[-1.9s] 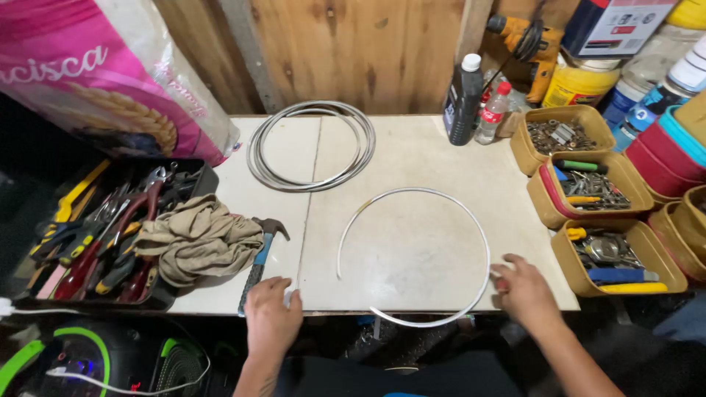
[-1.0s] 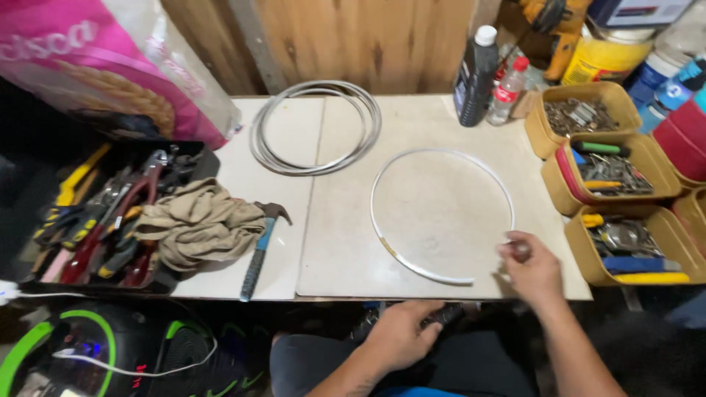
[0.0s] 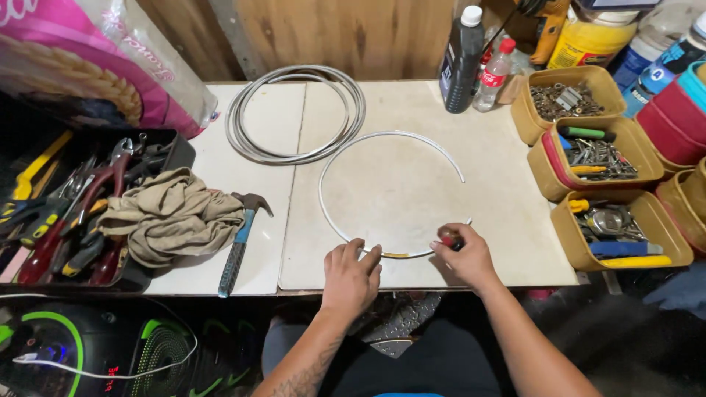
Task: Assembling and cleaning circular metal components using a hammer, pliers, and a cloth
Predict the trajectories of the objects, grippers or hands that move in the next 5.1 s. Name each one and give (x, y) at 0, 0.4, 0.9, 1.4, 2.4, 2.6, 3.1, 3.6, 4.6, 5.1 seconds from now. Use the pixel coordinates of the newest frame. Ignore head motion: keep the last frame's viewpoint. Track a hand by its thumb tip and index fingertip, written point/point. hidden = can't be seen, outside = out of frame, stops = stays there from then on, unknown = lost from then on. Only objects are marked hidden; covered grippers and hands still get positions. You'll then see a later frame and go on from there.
blue-handled claw hammer: (242, 237) (242, 237) (242, 237) (297, 245) (362, 263) (390, 267) (395, 273) (383, 263) (355, 272) (354, 274)
stubby red-and-black screwdriver: (450, 239) (421, 231) (412, 234) (412, 235) (410, 239) (409, 239) (406, 241) (409, 243) (406, 237) (413, 241)
left hand: (378, 268)/(379, 251) (308, 249)/(296, 226) (240, 253)/(234, 238) (300, 258)/(301, 251) (357, 282)/(355, 254) (374, 298)/(383, 260) (383, 302)/(387, 268) (375, 293)/(373, 258) (350, 298)/(348, 270) (352, 299)/(349, 272)
right hand: (434, 246)/(443, 228) (406, 245)/(413, 221) (404, 245)/(409, 219) (407, 246)/(407, 221) (405, 254)/(400, 233) (404, 255)/(400, 240) (402, 254)/(397, 233) (404, 253)/(403, 243) (402, 242)/(398, 232) (411, 248)/(410, 234)

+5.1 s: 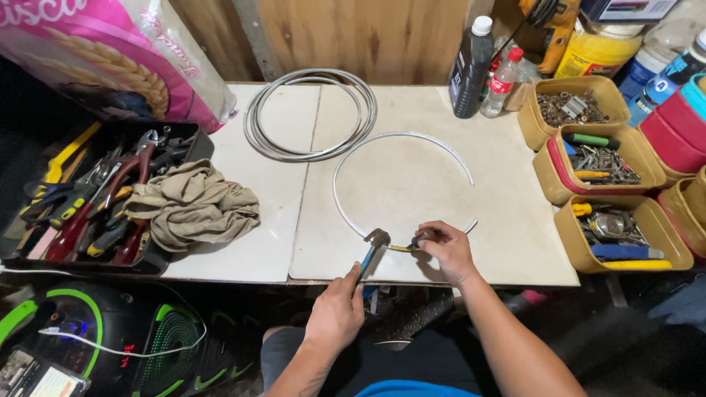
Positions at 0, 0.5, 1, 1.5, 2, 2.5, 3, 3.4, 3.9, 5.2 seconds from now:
blue-handled claw hammer: (365, 264) (367, 264) (366, 263) (367, 264) (365, 264) (366, 262) (388, 258) (387, 255) (379, 251) (360, 263)
left hand: (361, 290)/(359, 263) (362, 290)/(360, 264) (363, 288)/(360, 262) (363, 290)/(361, 263) (363, 290)/(360, 263) (362, 288)/(359, 262) (378, 291)/(382, 255) (380, 285)/(381, 254) (376, 277)/(374, 247) (358, 289)/(354, 263)
right hand: (419, 244)/(419, 230) (407, 244)/(417, 215) (417, 240)/(418, 227) (409, 236)/(409, 220) (406, 243)/(407, 226) (403, 249)/(402, 233) (402, 250)/(400, 236) (400, 251)/(395, 227) (403, 250)/(403, 225) (420, 246)/(416, 236)

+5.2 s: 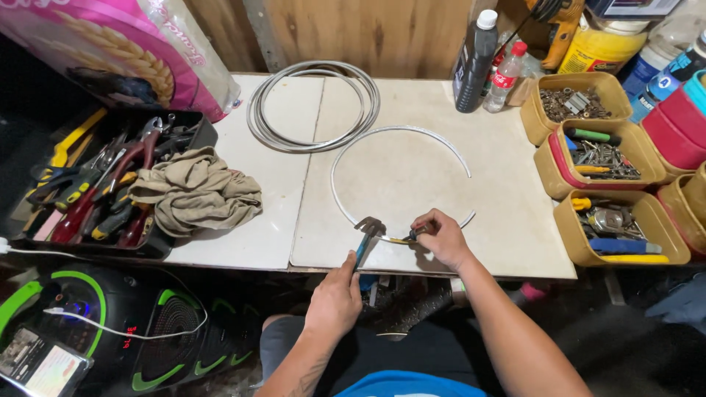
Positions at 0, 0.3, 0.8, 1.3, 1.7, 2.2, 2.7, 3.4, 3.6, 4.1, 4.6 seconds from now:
blue-handled claw hammer: (360, 253) (361, 252) (359, 254) (359, 252) (361, 252) (361, 252) (360, 252) (361, 252) (362, 252) (383, 232) (404, 238)
stubby red-and-black screwdriver: (418, 230) (416, 230) (415, 230) (421, 238) (437, 227) (429, 235) (428, 234) (430, 234) (427, 237) stops
left hand: (357, 278)/(353, 253) (357, 278)/(354, 253) (357, 278)/(354, 253) (356, 278)/(353, 252) (359, 279)/(354, 252) (358, 279)/(354, 252) (358, 279)/(354, 252) (358, 279)/(354, 253) (359, 278)/(355, 252) (377, 256)/(378, 232) (387, 276)/(398, 238)
right hand: (420, 237)/(415, 227) (415, 233)/(412, 226) (411, 242)/(409, 223) (419, 248)/(416, 230) (437, 233)/(436, 218) (428, 244)/(426, 227) (427, 242)/(426, 225) (426, 243)/(427, 226) (422, 247)/(421, 230) (418, 246)/(417, 228) (413, 244)/(409, 231)

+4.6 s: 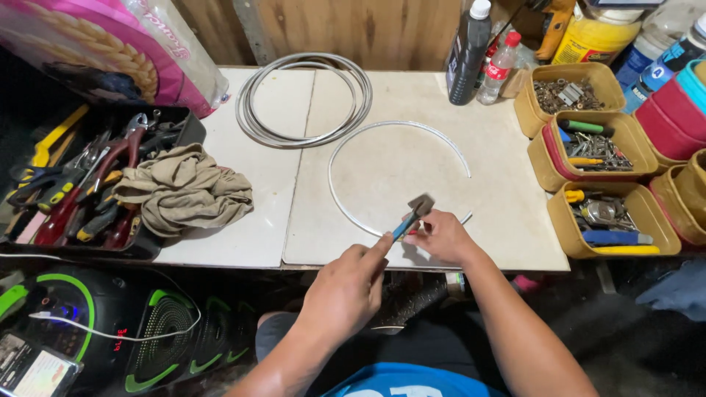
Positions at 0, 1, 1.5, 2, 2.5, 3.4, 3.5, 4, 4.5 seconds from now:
open silver metal ring: (400, 182) (400, 182) (400, 182) (400, 182) (400, 182) (428, 195) (428, 194) (416, 190) (416, 190)
blue-handled claw hammer: (396, 234) (351, 252) (353, 249) (353, 248) (354, 248) (350, 249) (340, 246) (307, 241) (307, 241)
stubby red-and-black screwdriver: (416, 228) (407, 221) (423, 227) (420, 223) (419, 221) (422, 229) (429, 220) (429, 221) (410, 231)
left hand: (379, 272)/(390, 234) (348, 279)/(347, 254) (348, 279)/(349, 251) (348, 278)/(347, 252) (348, 277)/(348, 252) (347, 275)/(345, 252) (339, 274)/(335, 249) (393, 275)/(397, 259) (340, 268)/(340, 264)
right hand: (407, 239)/(402, 225) (401, 230)/(399, 215) (418, 234)/(418, 222) (414, 232)/(414, 212) (416, 226)/(416, 208) (417, 235)/(411, 217) (421, 225)/(421, 206) (420, 232)/(433, 206) (401, 243)/(410, 216)

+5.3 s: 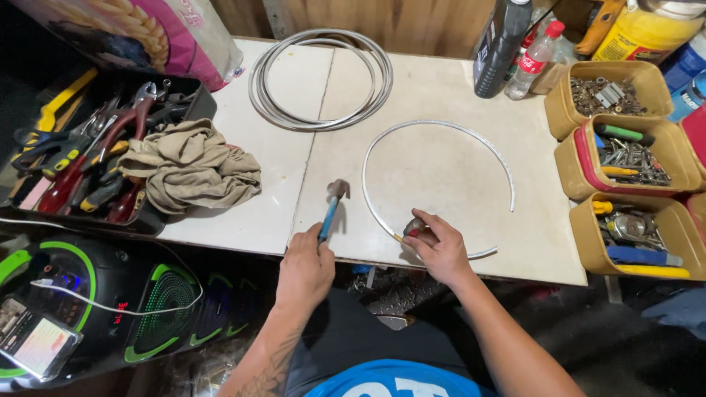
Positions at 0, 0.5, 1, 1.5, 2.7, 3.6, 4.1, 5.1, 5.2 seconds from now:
blue-handled claw hammer: (325, 226) (372, 231) (388, 229) (357, 245) (358, 247) (358, 244) (359, 247) (307, 234) (307, 234)
stubby red-and-black screwdriver: (415, 229) (407, 227) (409, 227) (409, 225) (420, 230) (421, 227) (432, 231) (449, 242) (453, 240)
left hand: (323, 246)/(320, 227) (362, 259)/(364, 227) (379, 260)/(378, 225) (352, 266)/(353, 242) (351, 275)/(355, 245) (351, 271)/(354, 243) (353, 273)/(355, 247) (401, 318)/(402, 301) (386, 303)/(387, 292)
right hand: (406, 240)/(415, 213) (397, 242)/(400, 223) (400, 241)/(403, 225) (399, 234)/(404, 216) (419, 235)/(416, 224) (429, 221)/(426, 211) (443, 218)/(431, 213) (440, 248)/(441, 241) (454, 251)/(447, 225)

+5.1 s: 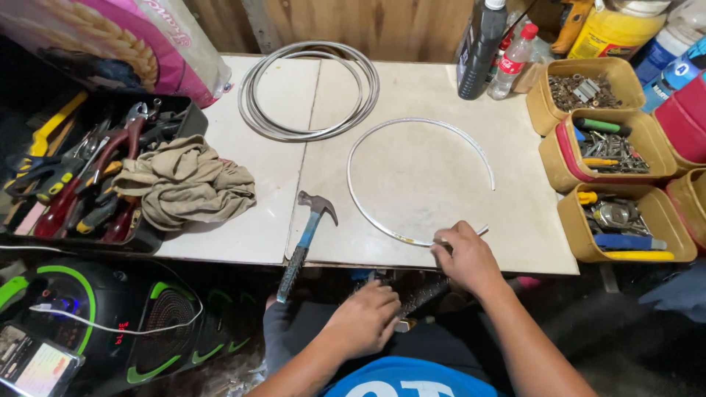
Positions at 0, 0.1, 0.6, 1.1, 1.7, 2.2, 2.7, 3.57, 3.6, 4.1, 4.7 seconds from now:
open silver metal ring: (421, 182) (420, 183) (418, 183) (425, 220) (467, 245) (467, 237) (446, 240) (405, 180) stops
stubby red-and-black screwdriver: (443, 243) (447, 240) (455, 233) (484, 291) (594, 346) (493, 348) (507, 327) hidden hidden hidden (498, 282)
left hand: (402, 320)/(402, 303) (385, 306)/(386, 295) (367, 245)/(372, 232) (357, 274)/(376, 259) (419, 183)/(426, 168) (418, 242)/(421, 217) (353, 263)/(350, 244) (293, 268)/(281, 248) (293, 269)/(282, 248) (294, 268)/(283, 246) (301, 268)/(286, 245)
right hand: (435, 248)/(435, 242) (449, 251)/(440, 226) (452, 246)/(443, 218) (473, 291)/(473, 283) (569, 346)/(564, 337) (491, 314)/(489, 320) (503, 301)/(507, 302) (471, 219)/(469, 199) (478, 212)/(477, 193) (526, 265)/(545, 243) (491, 285)/(490, 274)

